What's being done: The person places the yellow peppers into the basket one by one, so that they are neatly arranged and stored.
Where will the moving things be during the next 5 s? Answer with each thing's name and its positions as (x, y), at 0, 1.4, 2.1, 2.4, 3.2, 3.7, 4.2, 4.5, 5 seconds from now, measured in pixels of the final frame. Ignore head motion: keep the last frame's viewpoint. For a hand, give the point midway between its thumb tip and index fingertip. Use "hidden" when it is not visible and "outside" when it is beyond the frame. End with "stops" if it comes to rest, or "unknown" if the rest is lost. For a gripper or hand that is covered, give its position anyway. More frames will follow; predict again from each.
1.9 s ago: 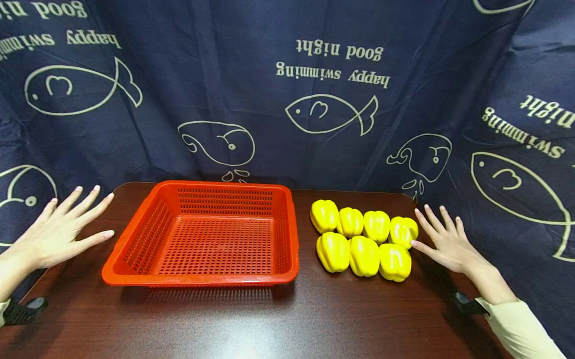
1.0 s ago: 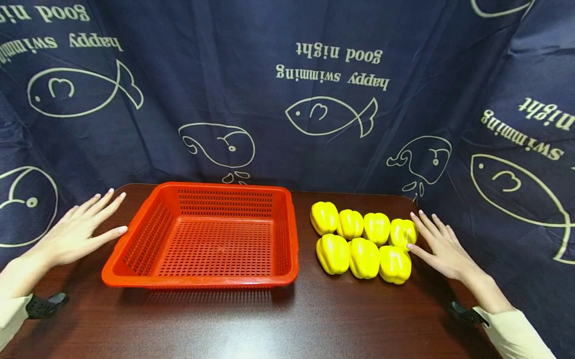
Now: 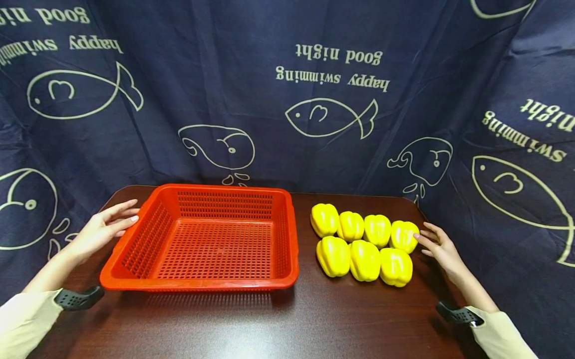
yellow bell pepper: (404, 235) (405, 235) (406, 236) (409, 236) (420, 228) (411, 225) (392, 226) (375, 226) (345, 229)
right hand: (423, 230) (414, 234) (414, 234) (416, 232) (430, 223) (422, 217) (401, 218) (385, 217) (352, 219)

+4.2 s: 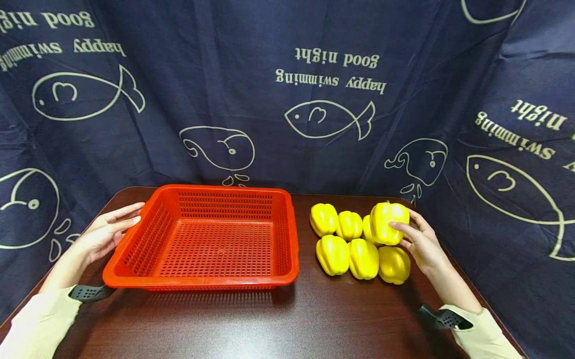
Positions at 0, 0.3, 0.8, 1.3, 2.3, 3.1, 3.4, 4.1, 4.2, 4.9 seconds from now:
yellow bell pepper: (390, 223) (373, 223) (344, 226) (319, 225) (274, 217) (234, 212) (222, 209) (197, 212) (194, 213) (181, 216)
right hand: (398, 216) (382, 215) (351, 218) (329, 216) (282, 207) (237, 200) (224, 199) (197, 201) (194, 202) (184, 206)

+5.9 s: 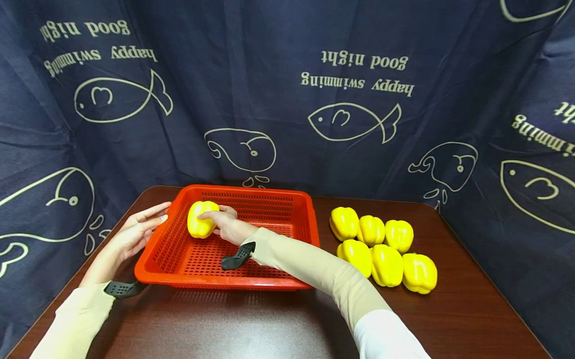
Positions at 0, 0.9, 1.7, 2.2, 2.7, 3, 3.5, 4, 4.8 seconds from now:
right hand: (205, 212) (207, 212) (205, 199) (213, 201) (233, 196) (244, 194) (264, 194) (289, 200) (330, 211)

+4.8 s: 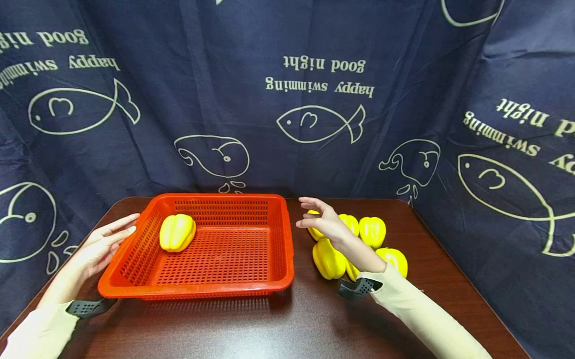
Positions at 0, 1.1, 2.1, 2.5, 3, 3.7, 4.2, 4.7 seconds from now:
right hand: (300, 212) (344, 231) (390, 240) (397, 247) (397, 254) (396, 261) stops

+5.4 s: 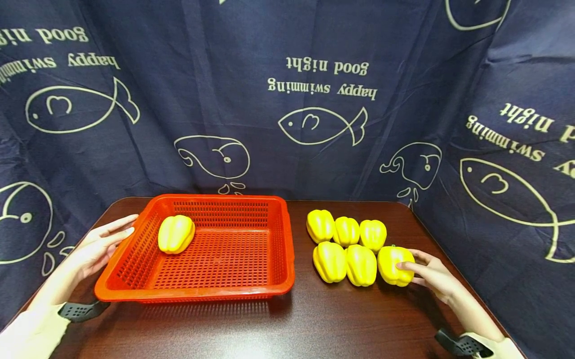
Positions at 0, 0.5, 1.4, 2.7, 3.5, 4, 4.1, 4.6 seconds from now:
yellow bell pepper: (396, 266) (391, 258) (355, 243) (278, 225) (241, 208) (222, 202) (219, 202) (210, 207)
right hand: (402, 259) (397, 251) (362, 236) (282, 216) (245, 201) (223, 195) (221, 195) (211, 198)

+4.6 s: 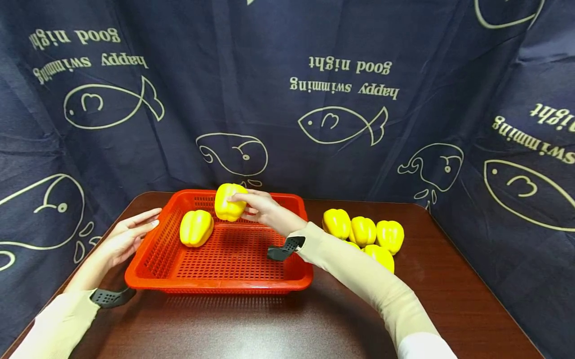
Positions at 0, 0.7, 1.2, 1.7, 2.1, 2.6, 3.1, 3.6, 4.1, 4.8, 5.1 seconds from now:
yellow bell pepper: (231, 202) (226, 215) (226, 224) stops
right hand: (232, 195) (227, 209) (227, 217) (227, 219) (226, 220) (226, 220) (230, 220) (241, 209) (266, 199) (300, 204) (319, 204)

